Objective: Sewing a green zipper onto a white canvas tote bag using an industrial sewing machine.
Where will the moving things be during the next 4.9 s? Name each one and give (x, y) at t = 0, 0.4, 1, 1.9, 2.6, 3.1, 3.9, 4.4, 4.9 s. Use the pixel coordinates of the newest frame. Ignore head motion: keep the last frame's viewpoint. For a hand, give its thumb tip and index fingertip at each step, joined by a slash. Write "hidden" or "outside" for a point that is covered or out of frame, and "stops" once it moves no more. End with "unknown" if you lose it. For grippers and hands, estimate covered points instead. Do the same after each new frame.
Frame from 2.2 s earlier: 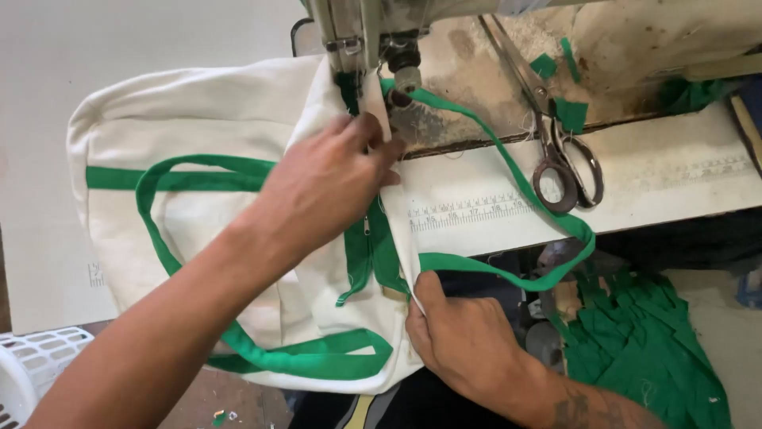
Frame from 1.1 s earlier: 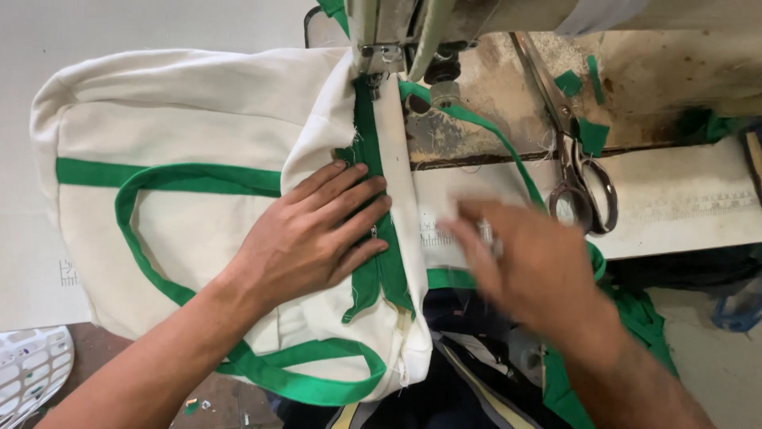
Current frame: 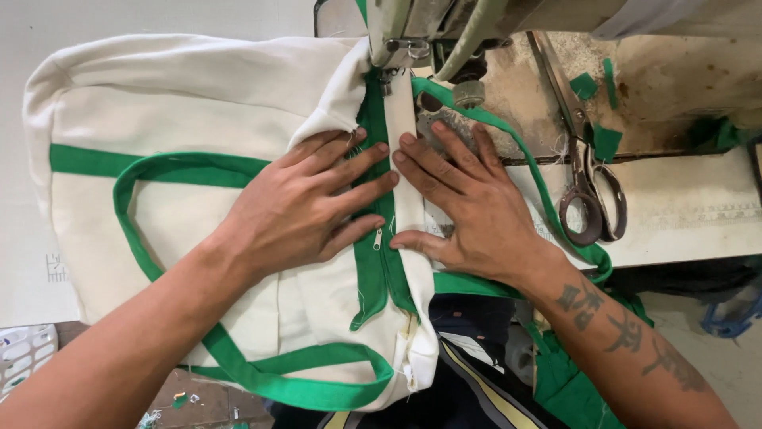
white canvas tote bag with green straps and zipper: (226, 209) (227, 208) (245, 222) (224, 215) (238, 221) (235, 224) (235, 220) (232, 218) (229, 213)
left hand: (385, 223)/(396, 178) (378, 218)/(392, 172) (382, 120)/(388, 119) (382, 232)/(396, 182) (386, 233)/(404, 216) (406, 218)/(391, 231) (396, 258)/(396, 227) (394, 245)/(402, 210) (387, 246)/(403, 213)
right hand: (391, 244)/(395, 156) (390, 247)/(397, 150) (388, 250)/(421, 133) (431, 231)/(448, 193) (417, 294)/(441, 305) (418, 298)/(443, 310) (412, 292)/(439, 311) (404, 289)/(430, 305) (418, 216)/(420, 176)

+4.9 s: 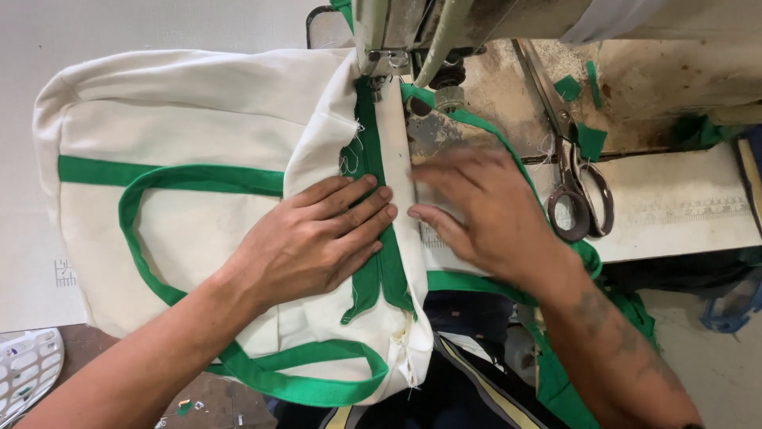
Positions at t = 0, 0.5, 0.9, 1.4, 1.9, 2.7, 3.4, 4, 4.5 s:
white canvas tote bag with green straps and zipper: (229, 214) (229, 214) (228, 216) (221, 206) (222, 170) (210, 214) (228, 186) (230, 166) (213, 169)
left hand: (382, 244)/(397, 212) (386, 219)/(386, 173) (381, 224)/(383, 186) (371, 216)/(385, 173) (361, 172)/(378, 128) (383, 388)/(389, 388) (261, 337)/(281, 282) (381, 257)/(394, 213) (367, 254)/(384, 226)
right hand: (411, 214)/(412, 175) (394, 235)/(385, 164) (391, 235)/(387, 159) (391, 230)/(382, 152) (388, 185)/(383, 106) (393, 349)/(386, 315) (346, 413)/(377, 374) (385, 302)/(376, 289) (389, 311)/(406, 324)

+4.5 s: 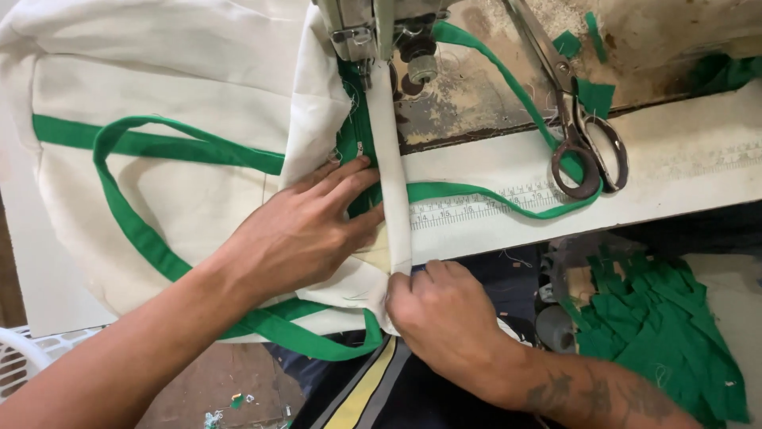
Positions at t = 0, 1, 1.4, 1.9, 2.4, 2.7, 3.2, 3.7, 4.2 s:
white canvas tote bag with green straps and zipper: (214, 167) (211, 175) (219, 174) (217, 174) (219, 177) (216, 173) (217, 183) (215, 174) (219, 175)
left hand: (366, 234)/(381, 205) (359, 244)/(392, 203) (380, 185)/(358, 179) (368, 206)/(362, 170) (377, 205)/(352, 165) (389, 201)/(383, 170) (382, 218)/(384, 178) (391, 227)/(382, 177) (374, 196)/(364, 161)
right hand: (396, 289)/(415, 301) (401, 243)/(430, 240) (392, 233)/(374, 169) (397, 235)/(378, 169) (402, 236)/(379, 171) (396, 239)/(373, 168) (398, 298)/(418, 316) (398, 221)/(402, 166) (392, 237)/(372, 160)

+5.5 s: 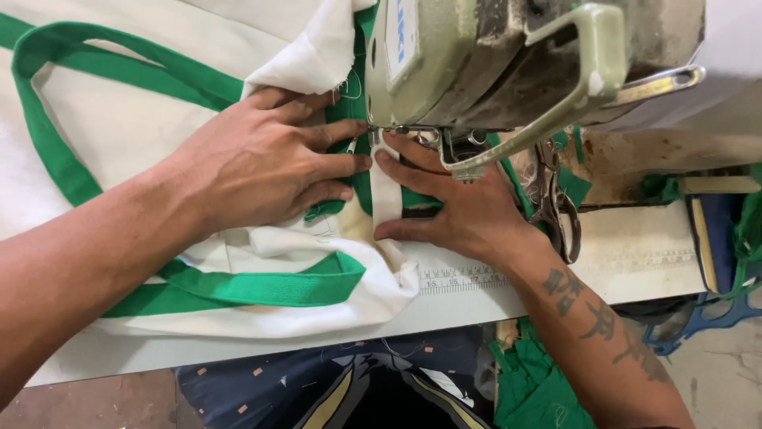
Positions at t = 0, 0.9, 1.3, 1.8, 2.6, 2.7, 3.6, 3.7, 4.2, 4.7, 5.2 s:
white canvas tote bag with green straps and zipper: (185, 149) (222, 197) (218, 205) (211, 188) (213, 189) (210, 181) (214, 183) (206, 188) (204, 196) (205, 177) (188, 174)
left hand: (352, 200)/(369, 164) (304, 298)/(320, 256) (347, 273)/(390, 247) (365, 254)/(390, 219) (323, 280)/(330, 215) (335, 271)/(326, 227) (346, 261)/(375, 234) (366, 276)/(374, 252) (366, 288)/(362, 267) (361, 241)/(385, 195) (361, 248)/(381, 194)
right hand: (388, 235)/(379, 154) (402, 428)/(414, 395) outside/(409, 395) outside/(383, 383) (404, 257)/(435, 282) (397, 261)/(432, 284) (386, 279)/(409, 296) (384, 278)/(400, 288) (406, 272)/(411, 293) (384, 295)/(393, 279) (385, 240)/(388, 170)

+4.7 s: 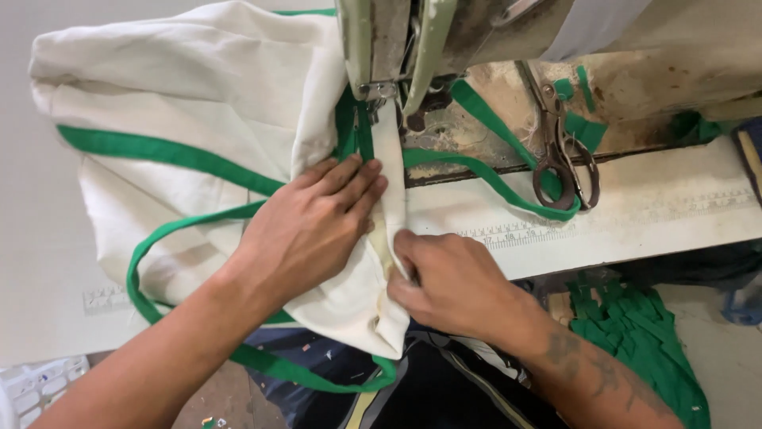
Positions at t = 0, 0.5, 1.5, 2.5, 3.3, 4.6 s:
white canvas tote bag with green straps and zipper: (232, 173) (220, 172) (221, 178) (224, 175) (216, 168) (220, 147)
left hand: (368, 215)/(385, 172) (370, 222)/(384, 172) (372, 229)/(376, 173) (362, 208)/(374, 175) (364, 212)/(373, 159) (385, 259)/(358, 162)
right hand: (398, 264)/(408, 251) (393, 213)/(387, 150) (392, 233)/(379, 191) (392, 242)/(384, 193) (391, 231)/(377, 180) (384, 192)/(367, 140)

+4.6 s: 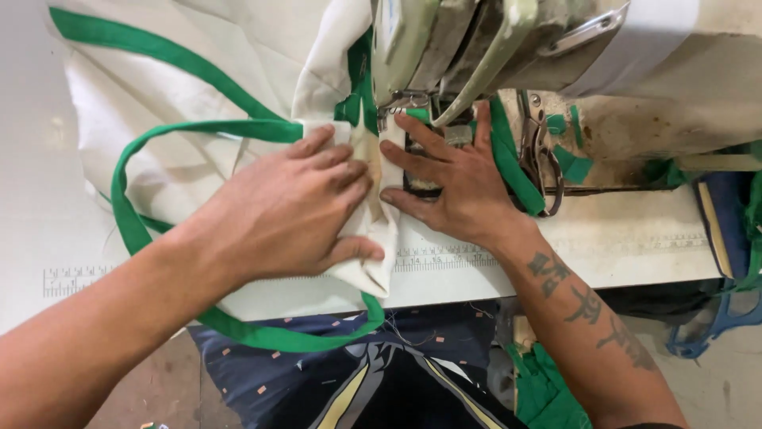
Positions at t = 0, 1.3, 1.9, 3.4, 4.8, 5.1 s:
white canvas tote bag with green straps and zipper: (232, 131) (235, 130) (206, 179) (210, 177) (201, 168) (203, 157)
left hand: (389, 263)/(369, 165) (372, 277)/(382, 230) (415, 376)/(407, 379) (361, 249)/(400, 220) (377, 219)/(386, 160) (376, 227)/(394, 171)
right hand: (387, 198)/(378, 145) (666, 193)/(670, 163) (408, 230)/(414, 247) (412, 253)/(426, 261) (384, 227)/(392, 155) (386, 227)/(392, 147)

